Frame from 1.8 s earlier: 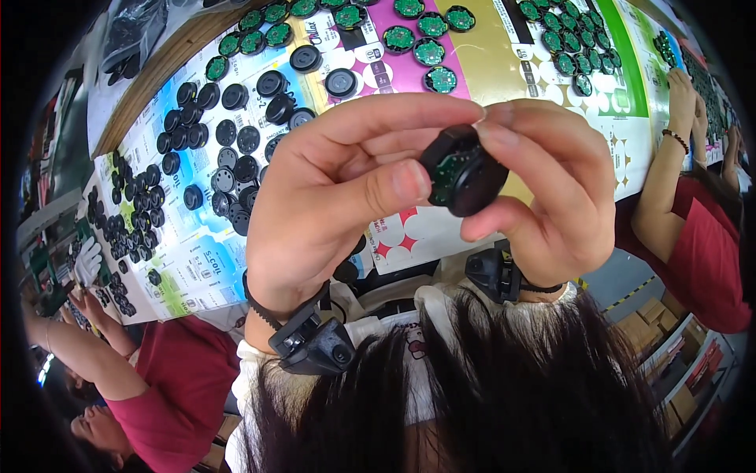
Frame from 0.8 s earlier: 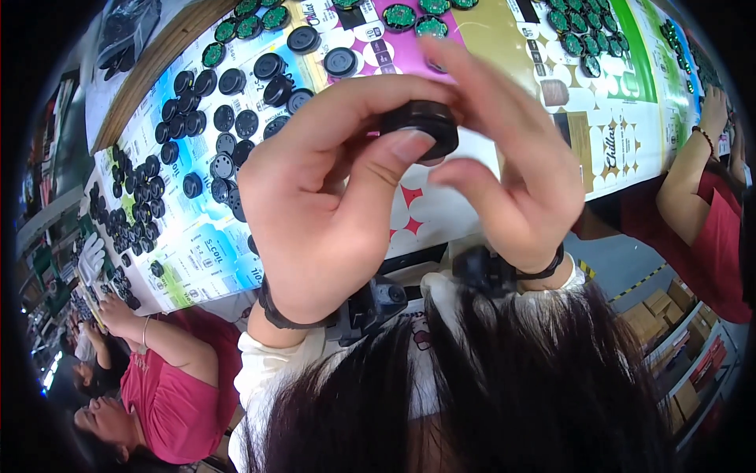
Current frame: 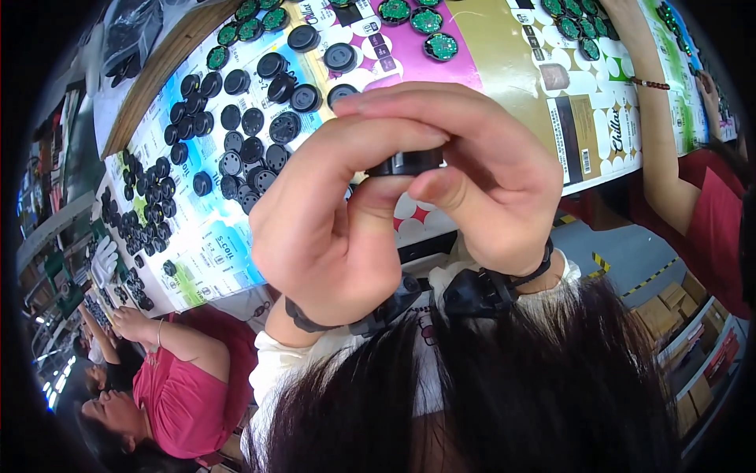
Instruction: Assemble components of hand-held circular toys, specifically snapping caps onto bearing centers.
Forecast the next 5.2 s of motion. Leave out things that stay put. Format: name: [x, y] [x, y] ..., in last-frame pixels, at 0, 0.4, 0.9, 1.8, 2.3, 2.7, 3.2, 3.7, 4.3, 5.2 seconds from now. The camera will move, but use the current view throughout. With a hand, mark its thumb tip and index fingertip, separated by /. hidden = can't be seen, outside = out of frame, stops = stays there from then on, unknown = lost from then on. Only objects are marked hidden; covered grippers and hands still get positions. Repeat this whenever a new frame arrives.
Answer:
black toy body with green circuit board: [404, 158] [292, 76] [303, 75] [321, 74] stops
round black cap: [404, 169] [292, 78] [303, 77] [321, 74] stops
black toy body with green circuit board: [393, 11] [393, 11] [393, 11] [430, 73] [405, 99] [409, 109] [422, 117] [414, 107] [336, 98] hidden
round black cap: hidden hidden hidden [481, 88] [452, 90] [437, 126] [436, 128] [420, 114] [338, 99] hidden
left hand: [399, 175]/[394, 132] [300, 78]/[324, 54] [382, 97]/[400, 62] [436, 84]/[442, 39] [385, 110]/[396, 60] [365, 118]/[404, 60] [377, 129]/[406, 64] [389, 127]/[397, 65] [316, 84]/[344, 59] outside
right hand: [401, 180]/[383, 93] [387, 201]/[364, 163] [381, 216]/[357, 205] [492, 105]/[493, 58] [440, 134]/[453, 41] [432, 176]/[428, 74] [433, 179]/[433, 69] [428, 155]/[430, 63] [375, 147]/[365, 81] [361, 176]/[364, 161]

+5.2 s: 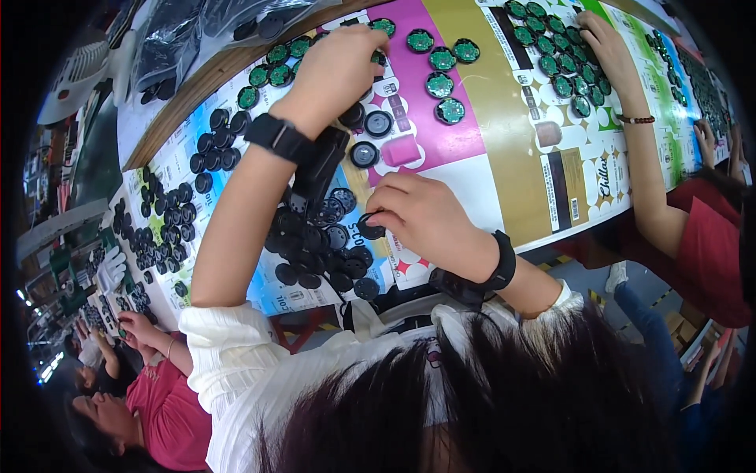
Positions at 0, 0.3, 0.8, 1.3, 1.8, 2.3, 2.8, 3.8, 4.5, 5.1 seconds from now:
black toy body with green circuit board: [376, 58] [385, 83] [406, 143] [449, 190] [456, 225] [462, 222] [466, 219] [341, 208] [214, 245] [210, 250]
round black cap: [371, 226] [389, 210] [476, 175] [470, 191] [477, 210] [466, 221] [470, 221] [341, 215] [213, 247] hidden
round black cap: hidden hidden hidden hidden hidden hidden hidden hidden [383, 214] [380, 196]
left hand: [376, 58]/[382, 38] [371, 71]/[366, 57] [408, 144]/[413, 120] [457, 202]/[452, 151] [435, 222]/[451, 160] [442, 235]/[453, 161] [443, 234]/[450, 162] [339, 214]/[341, 190] [217, 258]/[207, 234] [249, 103]/[233, 91]
right hand: [376, 224]/[379, 210] [405, 199]/[406, 190] [491, 183]/[487, 170] [477, 206]/[486, 176] [462, 239]/[484, 169] [458, 258]/[478, 187] [461, 255]/[480, 190] [358, 205]/[333, 181] [409, 216]/[387, 200] [415, 189]/[394, 180]

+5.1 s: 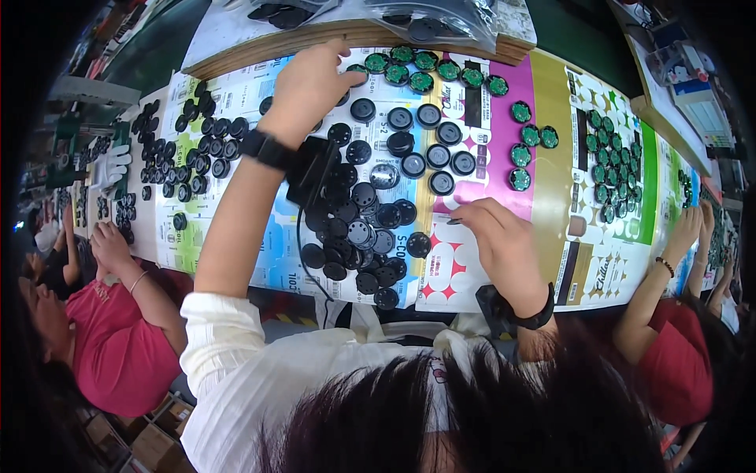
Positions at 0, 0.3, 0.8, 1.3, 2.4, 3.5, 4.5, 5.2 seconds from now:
black toy body with green circuit board: [254, 198] [259, 200] [269, 204] stops
black toy body with green circuit board: [356, 74] [367, 67] [458, 191] [468, 219] [449, 213] [289, 227] stops
round black cap: [456, 221] [490, 201] [489, 192] [495, 211] [454, 218] [287, 228] hidden hidden
black toy body with green circuit board: [377, 63] [377, 63] [377, 63] [377, 63] [377, 63] [377, 63] [445, 160] [460, 203]
round black cap: [418, 245] [418, 245] hidden hidden hidden [425, 244] [486, 196] [481, 220]
left hand: [353, 79]/[342, 59] [370, 79]/[370, 59] [462, 209]/[467, 165] [455, 224]/[475, 184] [445, 210]/[454, 182] [284, 213]/[280, 182] [446, 164]/[454, 144] [449, 204]/[458, 176]
right hand: [470, 226]/[460, 212] [499, 211]/[504, 200] [491, 213]/[501, 188] [477, 231]/[504, 180] [449, 229]/[463, 183] [426, 253]/[427, 228] [491, 209]/[496, 175] [465, 251]/[492, 193]

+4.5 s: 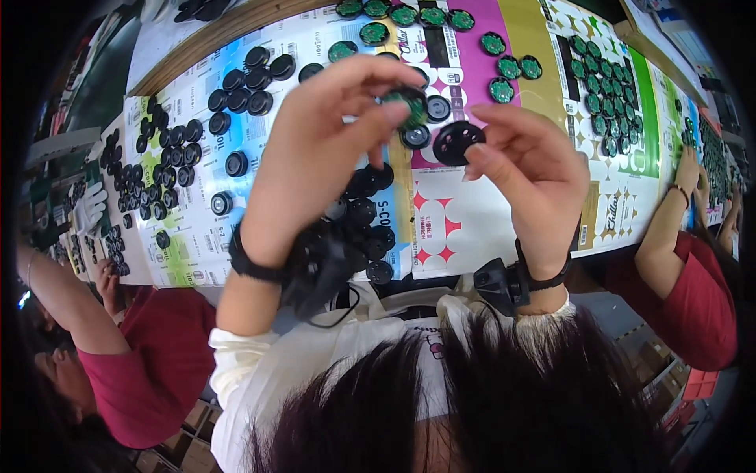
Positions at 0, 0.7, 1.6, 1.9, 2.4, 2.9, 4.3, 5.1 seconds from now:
black toy body with green circuit board: [403, 109] [423, 159] [427, 177] [424, 173] [380, 168] [189, 210] [212, 217] [212, 217]
round black cap: [458, 143] [455, 175] [441, 184] [437, 178] [383, 169] [189, 210] hidden hidden
black toy body with green circuit board: [343, 52] [343, 52] [343, 52] [343, 52] [343, 52] [343, 52] [354, 115] [402, 176]
left hand: [406, 113]/[414, 88] [413, 160]/[421, 124] [399, 194]/[434, 123] [399, 188]/[423, 126] [370, 166]/[385, 140] [189, 208]/[187, 186] [375, 132]/[373, 88] [405, 183]/[391, 123]
right hand: [471, 157]/[470, 116] [448, 212]/[465, 138] [437, 232]/[454, 145] [431, 220]/[442, 142] [388, 191]/[384, 130] [371, 218]/[369, 188] [410, 167]/[420, 134] [434, 176]/[442, 164]

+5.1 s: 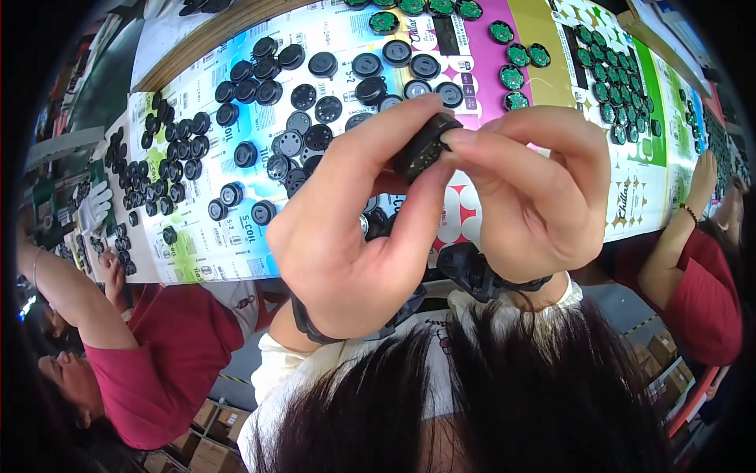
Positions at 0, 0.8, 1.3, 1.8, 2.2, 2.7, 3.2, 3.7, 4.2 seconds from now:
black toy body with green circuit board: [426, 147] [417, 176] [226, 184] [280, 181] [377, 187] [396, 163] [461, 145] [469, 165] [472, 176]
round black cap: hidden hidden hidden [370, 160] [437, 176] [450, 142] [469, 140] [474, 182] [468, 191]
left hand: [425, 161]/[410, 98] [408, 179]/[407, 139] [236, 183]/[220, 152] [292, 183]/[278, 151] [410, 189]/[398, 147] [429, 159]/[409, 126] [438, 144]/[459, 109] [432, 184]/[464, 123] [429, 199]/[464, 135]
right hand: [455, 154]/[467, 135] [435, 169]/[456, 122] [386, 192]/[376, 158] [386, 168]/[375, 149] [465, 178]/[437, 150] [450, 171]/[466, 112] [464, 163]/[481, 110] [464, 214]/[491, 143] [463, 221]/[480, 151]

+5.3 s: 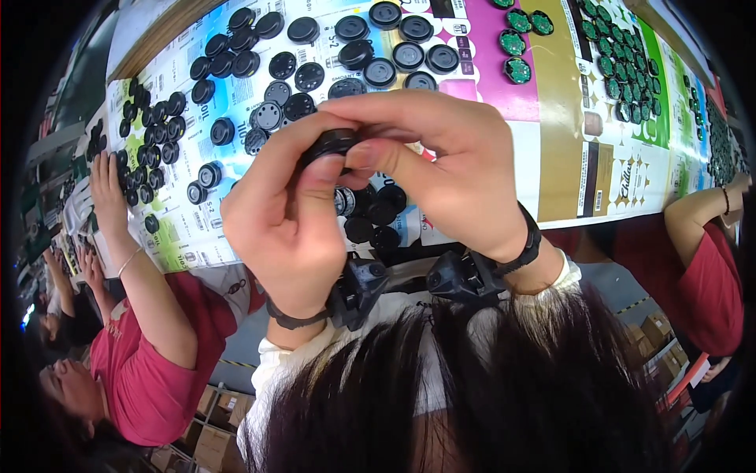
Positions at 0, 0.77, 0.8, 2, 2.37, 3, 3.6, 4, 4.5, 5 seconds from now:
black toy body with green circuit board: [331, 147] hidden hidden [202, 136] [202, 136] [202, 136] [202, 136] [202, 136] hidden hidden
black toy body with green circuit board: outside outside outside [434, 70] [441, 96] [442, 116] [393, 94] [346, 111] [266, 94] [223, 55]
round black cap: hidden [345, 154] [349, 151] [483, 74] [481, 97] [459, 122] [397, 98] [346, 115] [264, 97] hidden
left hand: [328, 152]/[333, 117] [218, 168]/[198, 143] [222, 152]/[203, 124] [444, 79]/[441, 31] [423, 90]/[436, 40] [424, 130]/[449, 61] [382, 96]/[379, 55] [336, 113]/[352, 88] [264, 96]/[279, 71] [237, 79]/[234, 45]
right hand: [361, 157]/[329, 107] [350, 164]/[344, 137] [355, 160]/[351, 133] [488, 107]/[499, 47] [472, 135]/[497, 57] [446, 175]/[467, 69] [408, 125]/[401, 50] [364, 130]/[346, 78] [331, 149]/[315, 98] [380, 171]/[362, 155]

